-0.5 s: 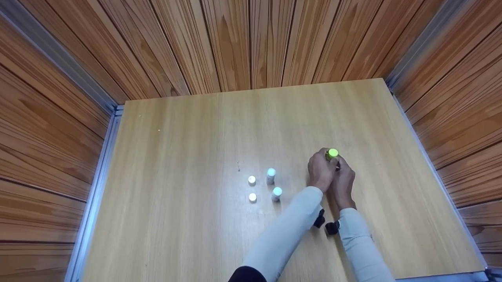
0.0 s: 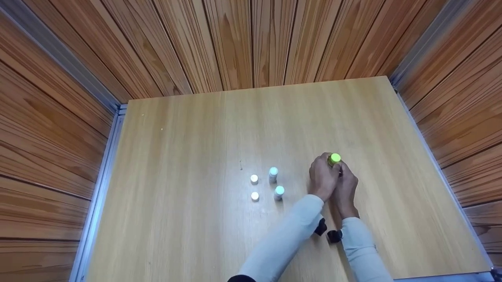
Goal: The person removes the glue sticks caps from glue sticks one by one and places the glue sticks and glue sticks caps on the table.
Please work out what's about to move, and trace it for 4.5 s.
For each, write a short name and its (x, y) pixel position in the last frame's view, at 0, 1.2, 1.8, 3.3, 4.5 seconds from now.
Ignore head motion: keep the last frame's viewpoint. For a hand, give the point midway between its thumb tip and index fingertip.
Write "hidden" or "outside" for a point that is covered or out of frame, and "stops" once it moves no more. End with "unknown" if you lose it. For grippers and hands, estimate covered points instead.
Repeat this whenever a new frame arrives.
glue stick with yellow-green body: (333, 164) (320, 171) (306, 168) (276, 150) (272, 155)
lime green glue stick cap: (335, 158) (321, 165) (306, 161) (273, 143) (253, 150)
left hand: (340, 160) (322, 171) (311, 164) (281, 146) (261, 151)
right hand: (338, 167) (322, 171) (308, 167) (278, 150) (275, 152)

